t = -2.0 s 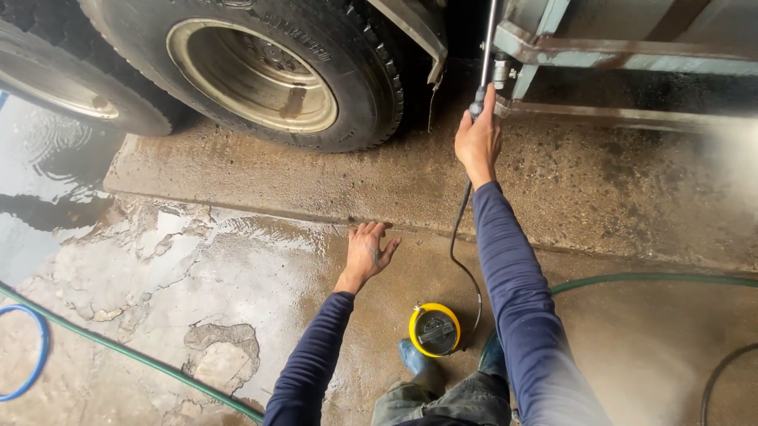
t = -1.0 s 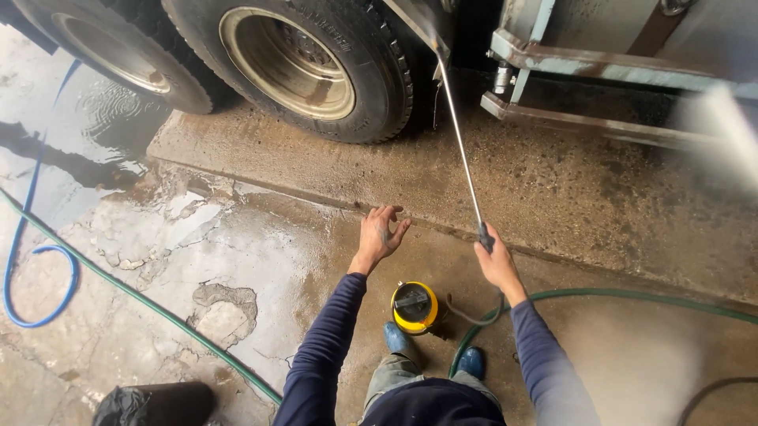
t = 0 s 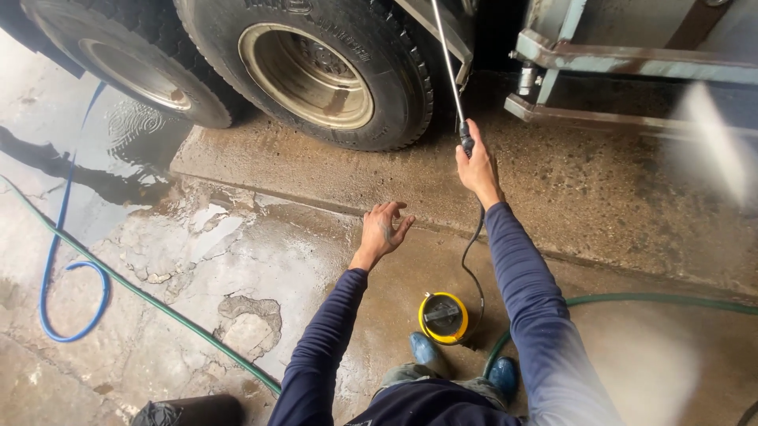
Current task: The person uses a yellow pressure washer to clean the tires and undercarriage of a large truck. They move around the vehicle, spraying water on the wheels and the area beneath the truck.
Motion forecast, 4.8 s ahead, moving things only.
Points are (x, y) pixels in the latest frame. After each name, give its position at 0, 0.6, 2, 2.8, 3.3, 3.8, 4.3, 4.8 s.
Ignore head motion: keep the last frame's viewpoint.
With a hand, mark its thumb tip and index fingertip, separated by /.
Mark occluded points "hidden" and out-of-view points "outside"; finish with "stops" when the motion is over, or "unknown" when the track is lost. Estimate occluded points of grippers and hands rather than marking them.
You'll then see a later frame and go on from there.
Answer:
metal spray wand with black handle: (455, 92) (504, 187) (456, 77) (454, 167) (456, 136) (458, 211) (458, 200) (478, 237)
left hand: (411, 220)/(405, 208) (454, 226)/(449, 213) (371, 188)/(371, 180) (390, 200)/(390, 190) (396, 208)/(396, 197) (406, 218)/(408, 206) (412, 226)/(414, 214) (411, 230)/(413, 219)
right hand: (455, 149)/(466, 119) (509, 257)/(521, 237) (442, 122)/(462, 98) (436, 217)/(455, 203) (433, 201)/(457, 179) (426, 284)/(451, 268) (425, 274)/(452, 255) (455, 311)/(477, 294)

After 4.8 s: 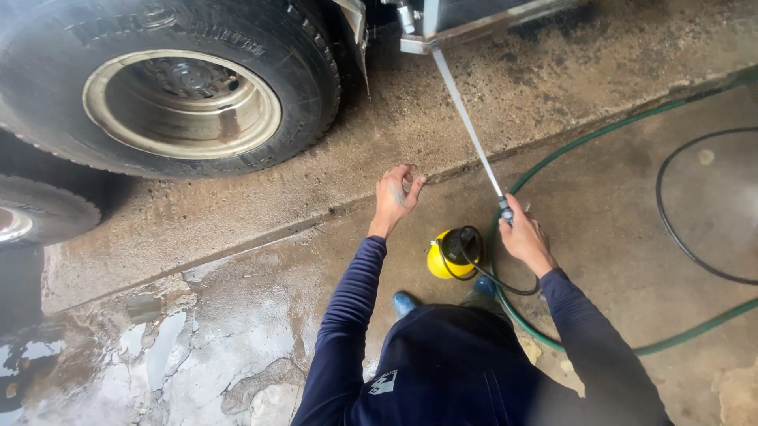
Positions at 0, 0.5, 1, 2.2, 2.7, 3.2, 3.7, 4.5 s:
metal spray wand with black handle: (480, 151) (572, 142) (576, 94) (563, 17) (676, 22) (714, 2) outside outside
left hand: (422, 179)/(415, 170) (431, 178)/(423, 170) (479, 170)/(469, 160) (495, 165)/(482, 161) (524, 187)/(508, 185) (622, 175)/(602, 173) (681, 88)/(662, 84) (675, 100)/(654, 98)
right hand: (500, 221)/(506, 198) (569, 206)/(581, 185) (580, 157)/(587, 129) (567, 67)/(566, 46) (664, 55)/(662, 43) (712, 59)/(710, 45) outside (731, 80)/(729, 77)

